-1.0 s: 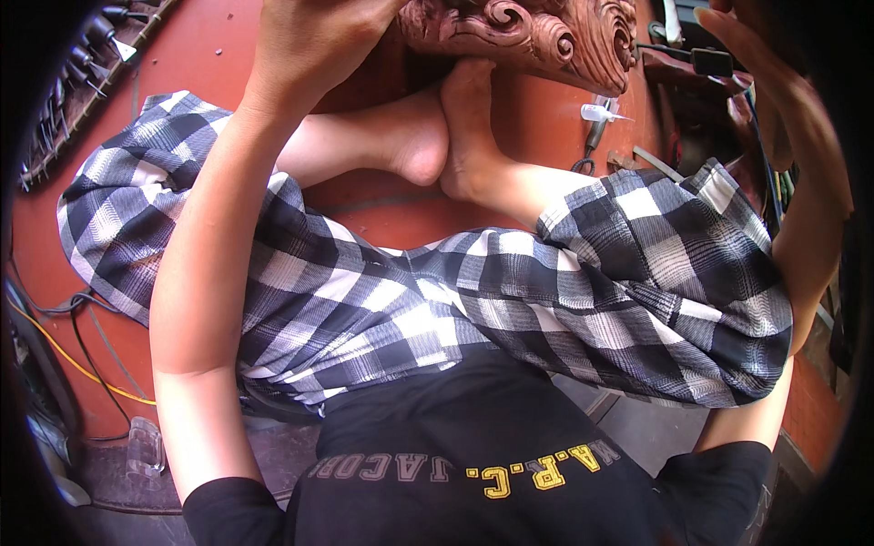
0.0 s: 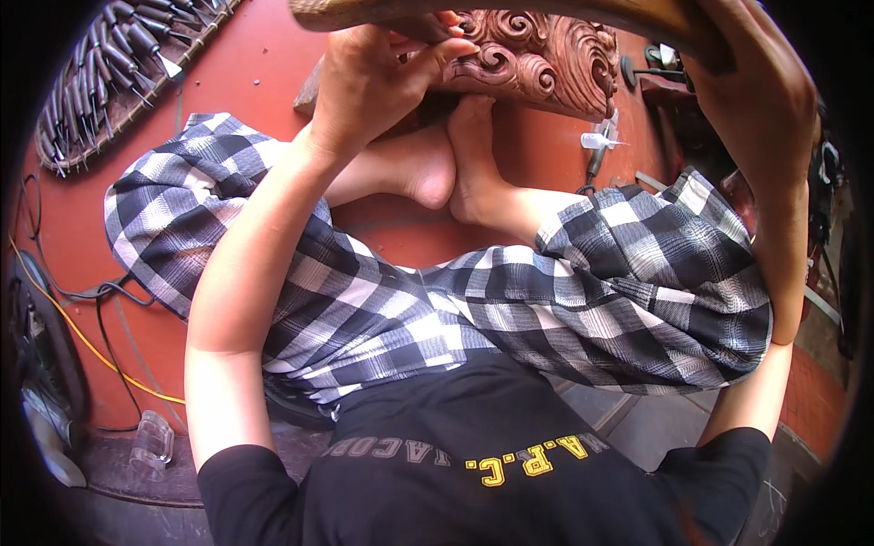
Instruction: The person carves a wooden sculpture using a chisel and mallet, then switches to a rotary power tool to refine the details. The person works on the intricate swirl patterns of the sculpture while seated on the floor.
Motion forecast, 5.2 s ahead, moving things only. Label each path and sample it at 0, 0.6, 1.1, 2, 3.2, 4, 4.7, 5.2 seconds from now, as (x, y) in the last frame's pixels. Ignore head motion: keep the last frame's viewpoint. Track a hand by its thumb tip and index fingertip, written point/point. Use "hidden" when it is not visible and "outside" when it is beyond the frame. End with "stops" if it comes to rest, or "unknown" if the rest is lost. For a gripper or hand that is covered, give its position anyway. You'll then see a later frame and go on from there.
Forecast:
long wooden mallet: (512, 10) (525, 15) (532, 22) (591, 218) (597, 212) (580, 204) (598, 215) (560, 167)
wood-handled flat chisel: (421, 27) (432, 42) hidden hidden hidden hidden hidden hidden
wood-handled flared chisel: hidden hidden hidden (147, 47) (389, 157) (389, 138) (384, 135) (383, 129)
left hand: (449, 47)/(444, 19) (455, 56)/(451, 38) (347, 27)/(347, 4) (145, 55)/(114, 65) (411, 165)/(394, 146) (431, 125)/(422, 104) (427, 118)/(417, 98) (424, 108)/(419, 93)
right hand: (641, 1)/outside (645, 10)/outside (680, 47)/outside (612, 229)/(584, 206) (614, 220)/(578, 199) (616, 209)/(558, 170) (623, 210)/(555, 172) (636, 184)/(517, 130)

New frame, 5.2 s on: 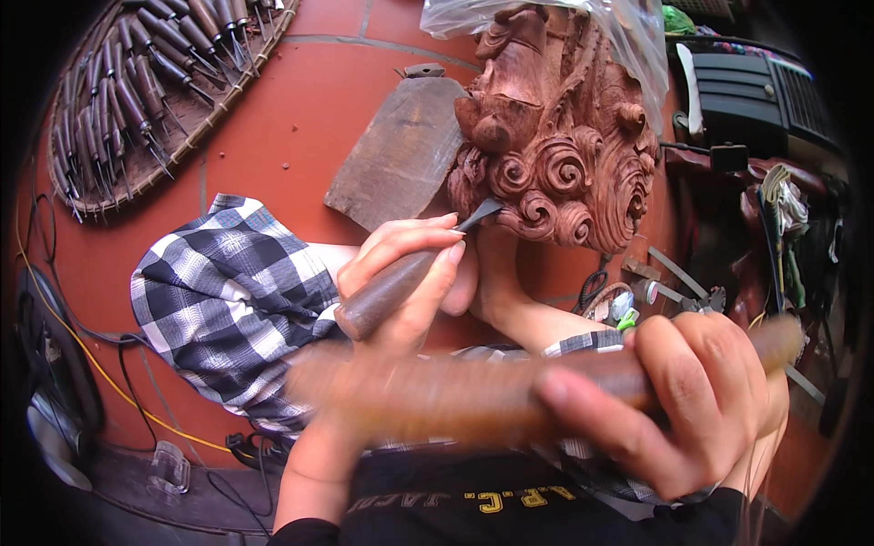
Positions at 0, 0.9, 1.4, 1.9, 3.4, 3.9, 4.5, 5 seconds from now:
long wooden mallet: (560, 393) (600, 424) (599, 411) (590, 366) (599, 320) (598, 321) (598, 322) (599, 328)
wood-handled flared chisel: (414, 270) (400, 295) (436, 288) (418, 283) hidden hidden hidden hidden
left hand: (454, 250)/(451, 235) (438, 277)/(429, 256) (474, 258)/(475, 239) (451, 249)/(448, 233) (160, 90)/(135, 84) (158, 86)/(130, 86) (165, 91)/(131, 88) (182, 82)/(141, 87)
right hand: (621, 388)/(532, 387) (600, 412)/(551, 433) (604, 398)/(563, 417) (645, 339)/(599, 366) (601, 324)/(597, 317) stops

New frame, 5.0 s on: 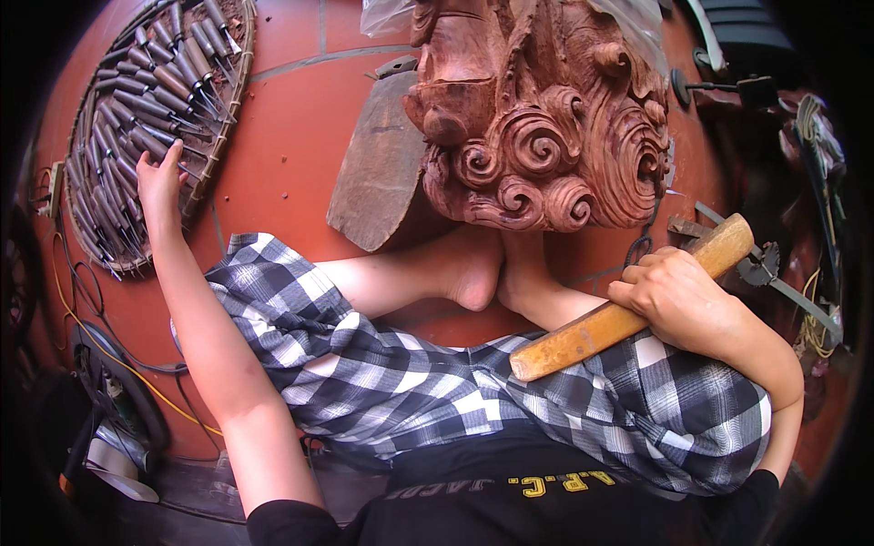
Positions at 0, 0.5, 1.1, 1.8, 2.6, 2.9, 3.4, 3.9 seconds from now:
long wooden mallet: (632, 307) (653, 273) hidden hidden hidden hidden hidden (604, 253)
green rotary power tool: hidden (122, 401) (122, 401) (122, 401) (129, 405) hidden (628, 466) (756, 348)
left hand: (178, 140)/(144, 153) (186, 121)/(153, 136) (152, 395)/(144, 391) (154, 334)/(142, 346) (138, 382)/(115, 384) unknown
right hand: (637, 307)/(631, 302) (655, 267)/(633, 258) (460, 224)/(447, 214) (493, 213)/(484, 200) (606, 192)/(605, 179) (775, 230)/(778, 214) (562, 481)/(731, 459) (782, 477)/(804, 427)

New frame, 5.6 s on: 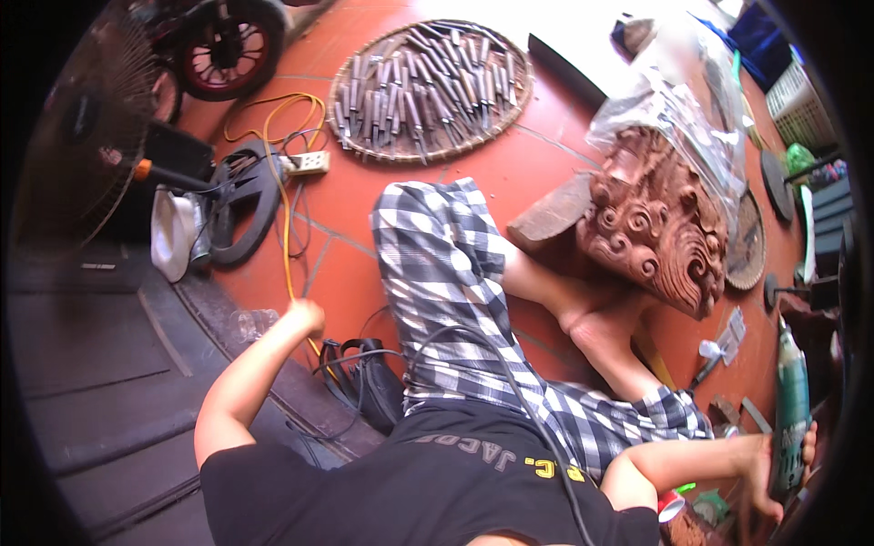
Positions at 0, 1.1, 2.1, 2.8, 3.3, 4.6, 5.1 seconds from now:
green rotary power tool: (791, 407) (662, 358) (601, 257) (597, 239) (623, 239) (594, 238) (604, 236)
left hand: (311, 334)/(307, 328) (676, 361)/(688, 345) (627, 305)/(634, 260) (638, 288)/(632, 213) (620, 276)/(609, 212) (617, 279)/(618, 217) (621, 273)/(627, 213)

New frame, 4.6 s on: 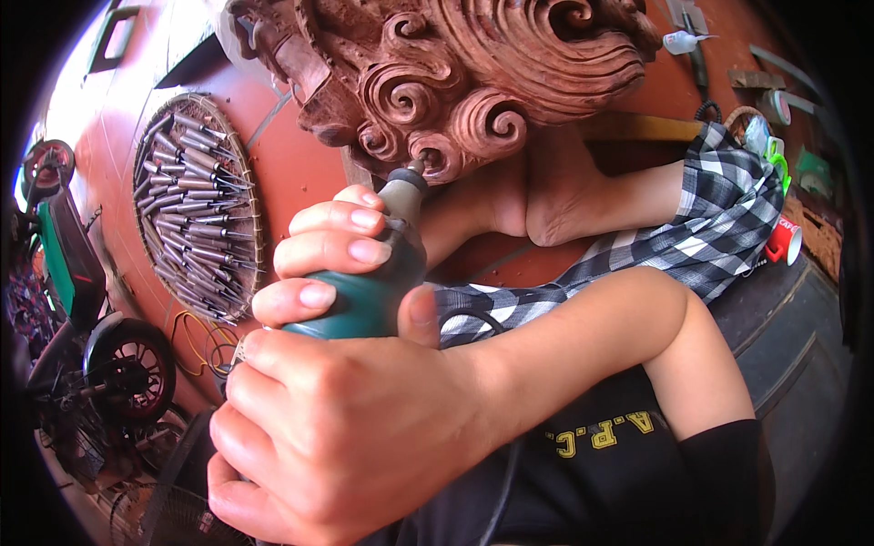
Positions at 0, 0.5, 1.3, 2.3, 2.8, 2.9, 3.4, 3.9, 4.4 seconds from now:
green rotary power tool: (358, 300) (360, 288) (415, 380) (532, 322) (516, 300) (516, 294) (612, 292) (562, 316) (543, 316)
left hand: (452, 306)/(313, 297) (445, 293)/(304, 289) (462, 369)/(396, 362) (599, 361)/(592, 376) (574, 319)/(559, 305) (574, 310)/(552, 300) (622, 339)/(587, 316) (592, 270)/(537, 232) (591, 239)/(541, 232)
right hand: (275, 466)/(265, 435) (273, 492)/(235, 440) (409, 536)/(360, 508) outside (488, 538)/(499, 545) (493, 541)/(505, 545) outside outside outside

